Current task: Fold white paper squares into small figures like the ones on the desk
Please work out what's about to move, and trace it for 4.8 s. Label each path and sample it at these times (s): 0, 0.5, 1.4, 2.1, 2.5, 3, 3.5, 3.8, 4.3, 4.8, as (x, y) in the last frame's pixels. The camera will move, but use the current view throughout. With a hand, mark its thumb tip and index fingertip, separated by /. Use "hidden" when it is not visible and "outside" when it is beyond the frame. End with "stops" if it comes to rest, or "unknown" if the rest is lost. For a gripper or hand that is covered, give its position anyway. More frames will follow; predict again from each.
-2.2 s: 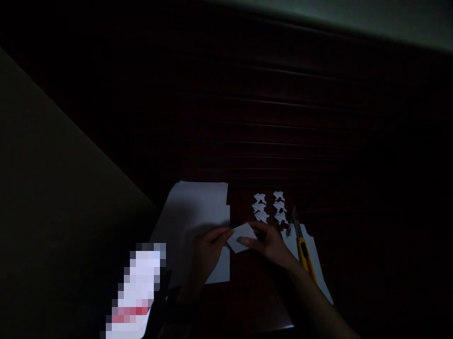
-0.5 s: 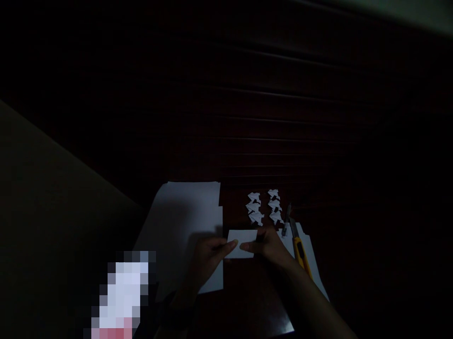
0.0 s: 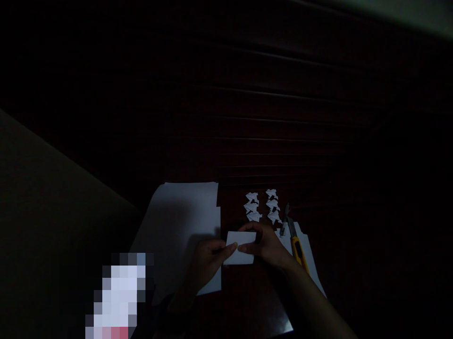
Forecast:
small folded white paper: (240, 248) (235, 241) (236, 233) (237, 240) (238, 240) (239, 250) (234, 249) (235, 250) (239, 244) (239, 244)
left hand: (235, 246)/(228, 263) (229, 239)/(232, 247) (228, 241)/(235, 239) (230, 243)/(235, 239) (231, 245)/(236, 236) (226, 244)/(233, 237) (226, 239)/(227, 237) (229, 239)/(227, 239) (231, 243)/(233, 238) (229, 241)/(232, 243)
right hand: (241, 250)/(240, 233) (250, 243)/(250, 226) (248, 235)/(243, 232) (245, 240)/(245, 242) (246, 242)/(242, 238) (248, 246)/(240, 244) (249, 244)/(236, 236) (239, 249)/(234, 229) (242, 239)/(237, 229) (241, 241)/(235, 230)

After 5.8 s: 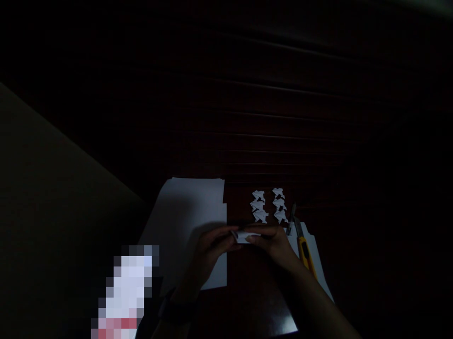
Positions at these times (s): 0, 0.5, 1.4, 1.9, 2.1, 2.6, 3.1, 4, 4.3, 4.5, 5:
small folded white paper: (246, 237) (244, 236) (248, 240) (245, 239) (244, 243) (246, 247) (246, 243) stops
left hand: (233, 237)/(238, 229) (236, 240)/(241, 230) (244, 245)/(251, 237) (248, 250)/(251, 235) (244, 246)/(247, 233) (244, 243)/(249, 242) (239, 239)/(241, 244) (235, 239)/(239, 236) stops

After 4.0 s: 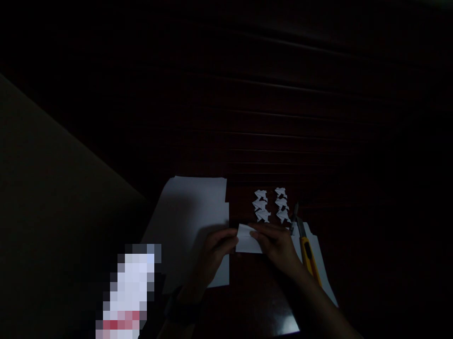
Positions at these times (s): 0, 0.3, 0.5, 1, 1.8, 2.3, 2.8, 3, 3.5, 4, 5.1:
small folded white paper: (248, 239) (248, 240) (248, 240) (247, 241) (247, 242) (248, 241) (247, 240) (249, 241) (247, 241) (251, 247) (251, 250)
left hand: (238, 239)/(242, 235) (238, 239)/(241, 236) (238, 239)/(241, 236) (237, 238)/(239, 235) (237, 238)/(239, 236) (236, 233)/(242, 237) (242, 235)/(245, 241) (243, 235)/(247, 242) (243, 235)/(244, 243) (247, 242)/(248, 228) (249, 246)/(252, 233)
right hand: (257, 234)/(249, 226) (256, 235)/(248, 228) (256, 235)/(248, 228) (255, 238)/(247, 229) (254, 239)/(247, 232) (254, 241)/(248, 233) (248, 248)/(241, 236) (250, 245)/(245, 239) (250, 240)/(247, 240) (253, 235)/(253, 237) (252, 238)/(256, 244)

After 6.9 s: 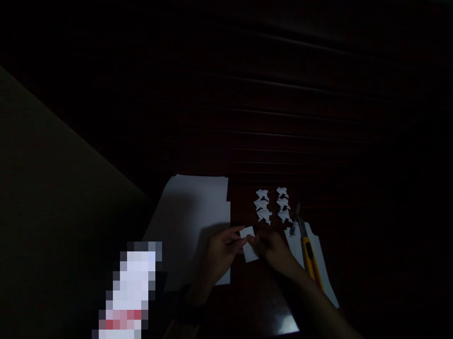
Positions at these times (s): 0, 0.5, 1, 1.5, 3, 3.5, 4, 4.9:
small folded white paper: (249, 244) (246, 254) (244, 252) (241, 248) (252, 246) (251, 248) (249, 241) (267, 229)
left hand: (246, 238)/(245, 228) (246, 237)/(245, 235) (242, 235)/(241, 234) (239, 231)/(237, 229) (249, 243)/(253, 245) (246, 241)/(250, 247) (247, 239)/(248, 240) (247, 243)/(251, 245)
right hand: (252, 236)/(259, 250) (248, 247)/(252, 258) (248, 245)/(251, 255) (248, 243)/(253, 255) (256, 238)/(256, 241) (261, 236)/(263, 241) (255, 233)/(255, 239) (275, 219)/(273, 224)

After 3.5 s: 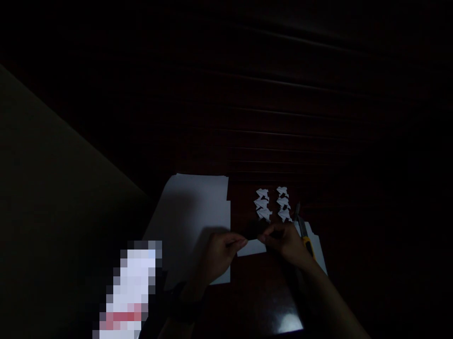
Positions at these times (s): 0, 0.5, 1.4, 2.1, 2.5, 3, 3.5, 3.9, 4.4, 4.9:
small folded white paper: (251, 247) (249, 240) (267, 229) (243, 238) (248, 240) (249, 244) (245, 229) (249, 233) (250, 234) (243, 238)
left hand: (246, 240)/(250, 246) (247, 238)/(248, 239) (247, 242)/(251, 244) (248, 244)/(251, 252) (246, 237)/(248, 241) (245, 235)/(248, 247) (237, 229)/(242, 237) (243, 233)/(250, 229) (243, 236)/(247, 229) (236, 226)/(238, 222)
right hand: (261, 235)/(263, 240) (255, 233)/(255, 238) (275, 218)/(273, 224) (250, 240)/(248, 224) (257, 236)/(256, 238) (260, 237)/(257, 244) (268, 222)/(260, 223) (259, 228)/(254, 227) (255, 236)/(254, 226) (257, 238)/(255, 223)

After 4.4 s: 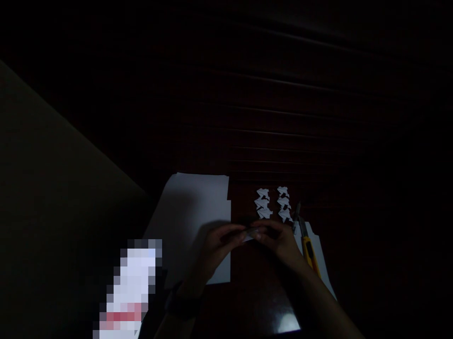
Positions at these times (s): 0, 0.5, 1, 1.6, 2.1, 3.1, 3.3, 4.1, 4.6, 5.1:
small folded white paper: (251, 234) (243, 237) (243, 236) (244, 233) (242, 233) (241, 233) (249, 246) (250, 237) (241, 231) (243, 231)
left hand: (244, 235)/(248, 229) (236, 226)/(239, 221) (235, 226)/(239, 219) (242, 235)/(242, 219) (229, 223)/(230, 218) (235, 226)/(233, 241) (242, 230)/(242, 241) (241, 227)/(243, 239) (230, 223)/(231, 229) (234, 226)/(235, 223)
right hand: (256, 235)/(254, 225) (258, 238)/(255, 222) (257, 239)/(254, 225) (262, 237)/(258, 238) (262, 236)/(261, 237) (270, 225)/(265, 226) (257, 233)/(258, 223) (259, 228)/(258, 221) (255, 243)/(259, 210) (256, 232)/(254, 229)

